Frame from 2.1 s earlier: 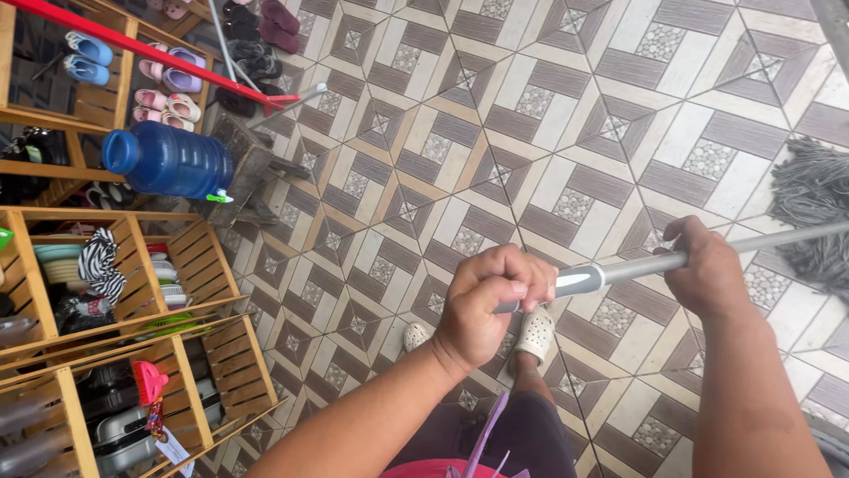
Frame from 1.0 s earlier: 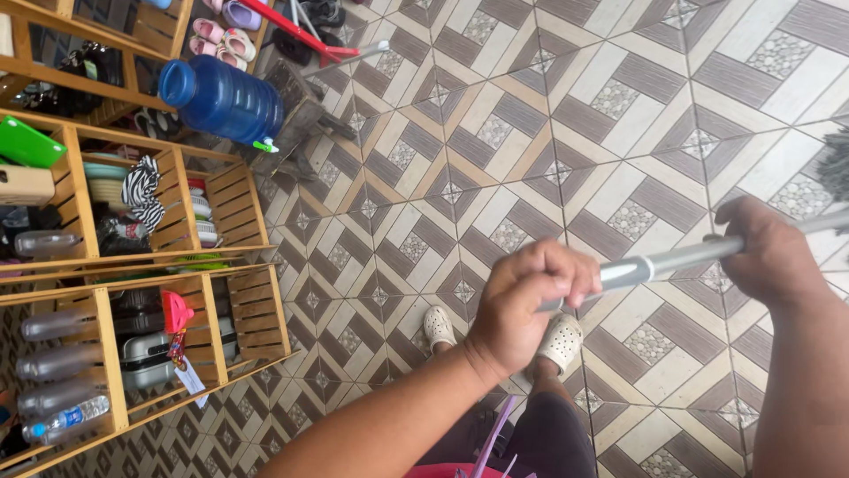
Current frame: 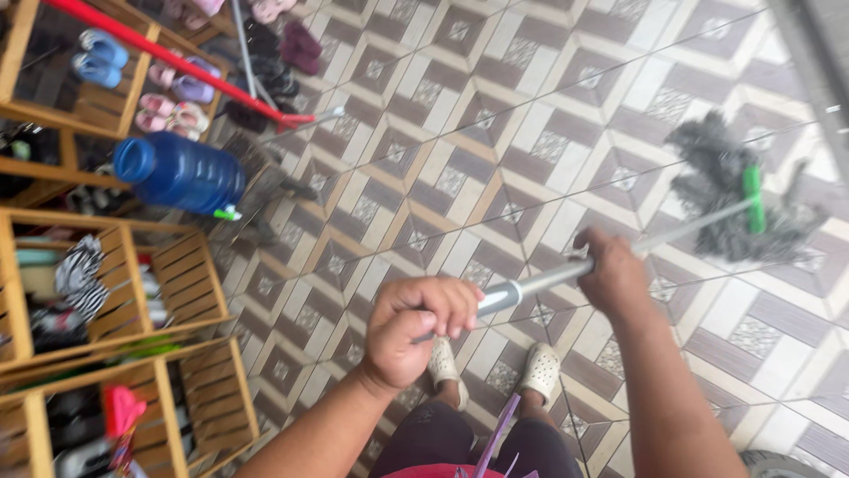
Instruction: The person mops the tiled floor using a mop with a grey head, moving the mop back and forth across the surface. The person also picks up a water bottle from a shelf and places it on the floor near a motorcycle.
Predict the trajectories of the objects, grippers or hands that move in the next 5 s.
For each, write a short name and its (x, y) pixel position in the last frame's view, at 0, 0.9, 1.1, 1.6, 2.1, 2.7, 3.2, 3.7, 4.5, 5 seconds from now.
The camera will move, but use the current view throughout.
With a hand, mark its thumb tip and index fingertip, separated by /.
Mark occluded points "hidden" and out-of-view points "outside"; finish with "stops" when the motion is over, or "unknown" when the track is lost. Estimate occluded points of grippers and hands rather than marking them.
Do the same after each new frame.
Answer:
grey string mop with silver handle: (637, 247) (525, 352) (526, 354) (556, 375) (647, 412) (718, 461) (595, 447) (581, 464) outside (529, 374)
left hand: (430, 325)/(437, 334) (354, 396)/(367, 402) (345, 408)/(370, 410) (396, 418)/(411, 436) (452, 439)/(469, 462) (528, 445)/(540, 469) (407, 451)/(421, 472) (370, 431)/(388, 452) (404, 460)/(416, 475) (312, 445)/(330, 455)
right hand: (572, 260)/(584, 247) (506, 321)/(515, 306) (507, 321)/(518, 307) (524, 333)/(536, 317) (572, 332)/(592, 317) (619, 377)/(642, 360) (540, 367)/(553, 354) (520, 370)/(539, 353) (539, 383)/(554, 370) (501, 314)/(503, 309)

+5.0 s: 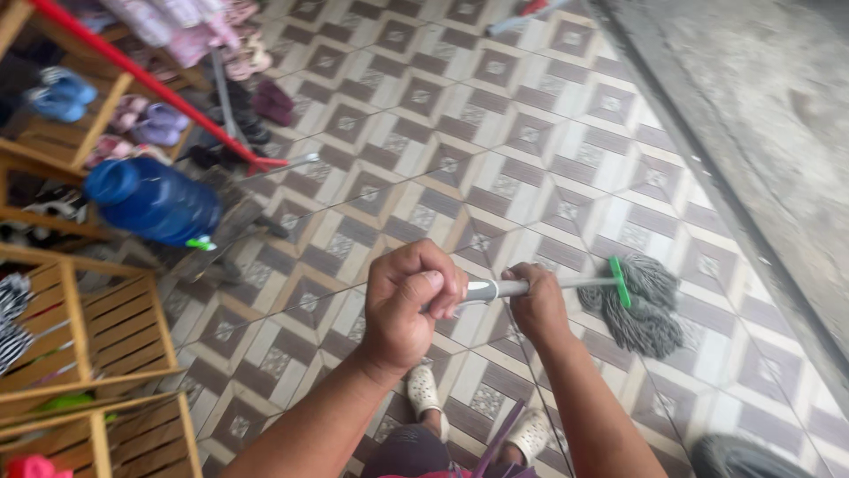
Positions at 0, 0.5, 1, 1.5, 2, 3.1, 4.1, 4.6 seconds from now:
grey string mop with silver handle: (562, 283) (541, 255) (650, 265) (684, 149) (547, 138) (631, 75) (620, 97) (641, 78)
left hand: (435, 281)/(445, 295) (410, 263)/(423, 275) (540, 244)/(547, 262) (634, 162)/(633, 189) outside/(45, 58) (514, 13)/(519, 36) (512, 30)/(516, 53) (530, 21)/(542, 41)
right hand: (509, 281)/(509, 278) (507, 274)/(502, 266) (582, 274)/(578, 267) (592, 188)/(597, 180) (448, 157)/(457, 157) (563, 143)/(569, 151) (549, 175)/(563, 176) (570, 153)/(584, 157)

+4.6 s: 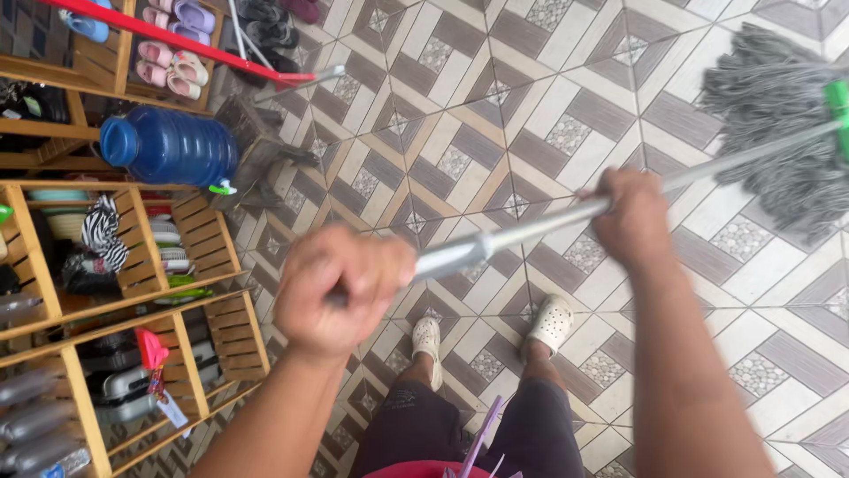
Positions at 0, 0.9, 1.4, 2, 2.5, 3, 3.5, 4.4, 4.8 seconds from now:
grey string mop with silver handle: (666, 183) (630, 227) (622, 237) (692, 254) (639, 270) (585, 215) (630, 190) (469, 321) (422, 344)
left hand: (329, 255)/(347, 289) (306, 250)/(329, 277) (304, 247)/(324, 275) (425, 268)/(440, 296) (330, 329)/(346, 351) (216, 299)/(249, 326) (291, 304)/(316, 334) (179, 355)/(206, 373) (175, 380)/(190, 404)
right hand: (581, 193)/(603, 200) (575, 242)/(576, 238) (540, 238)/(565, 248) (630, 255)/(624, 253) (558, 272)/(570, 272) (507, 240)/(524, 224) (563, 202)/(567, 185) (470, 294)/(474, 288) (451, 315)/(449, 306)

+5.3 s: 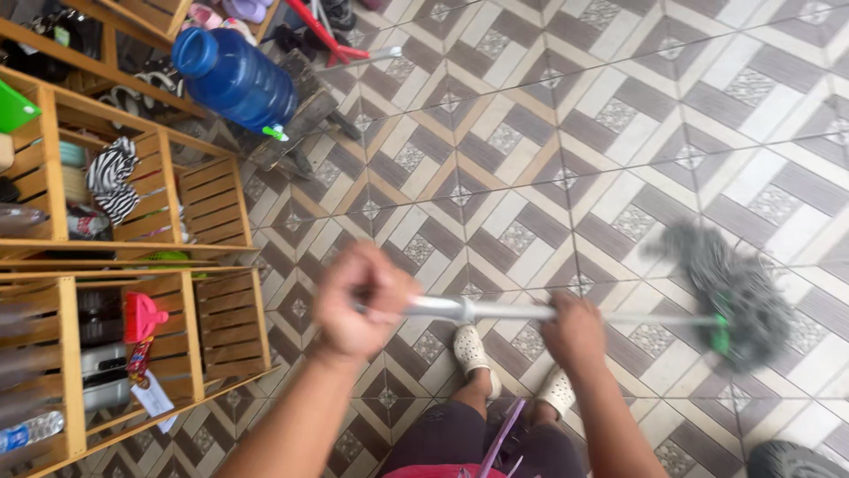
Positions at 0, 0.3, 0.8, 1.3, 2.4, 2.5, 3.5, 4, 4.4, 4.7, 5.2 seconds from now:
grey string mop with silver handle: (605, 316) (755, 391) (518, 297) (527, 358) (382, 302) (340, 291) (266, 346) (400, 441) (224, 427) (205, 417) (156, 441)
left hand: (347, 248)/(376, 280) (590, 350)/(591, 371) (66, 348)/(174, 366) (335, 360)/(341, 380) (29, 331)/(91, 349) outside/(9, 351) outside (192, 419)/(206, 437) outside outside outside
right hand: (547, 315)/(550, 307) (671, 369)/(679, 377) (444, 284)/(461, 291) (512, 335)/(515, 331) (393, 269)/(408, 280) (356, 268)/(370, 270) (319, 309)/(324, 311) (419, 385)/(430, 391) (286, 356)/(300, 363) (271, 358)/(282, 358) (236, 382)/(249, 386)

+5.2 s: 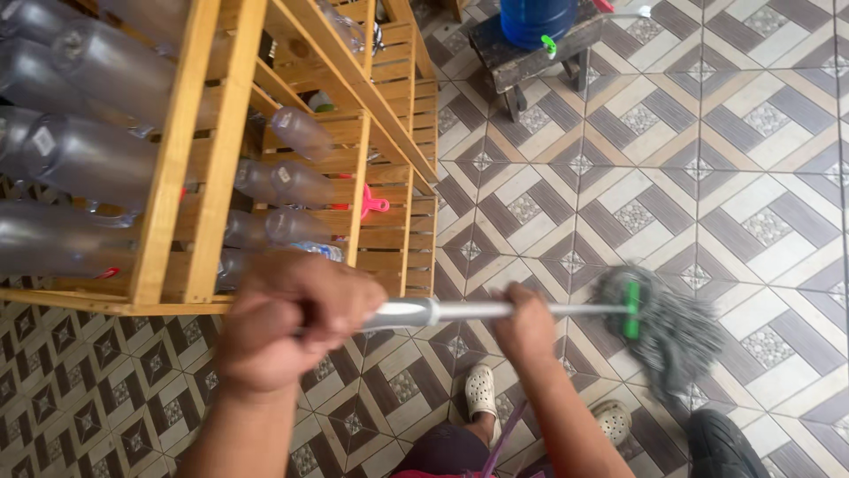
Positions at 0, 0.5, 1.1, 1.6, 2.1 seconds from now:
grey string mop with silver handle: (554, 309) (603, 300) (472, 314) (593, 394) (464, 463)
left hand: (288, 312)/(322, 342) (416, 261)/(426, 286) outside (436, 458)/(434, 477) outside
right hand: (494, 295)/(504, 304) (549, 291)/(558, 295) (442, 301)/(453, 299) (555, 363)/(566, 368) (460, 396)/(469, 399)

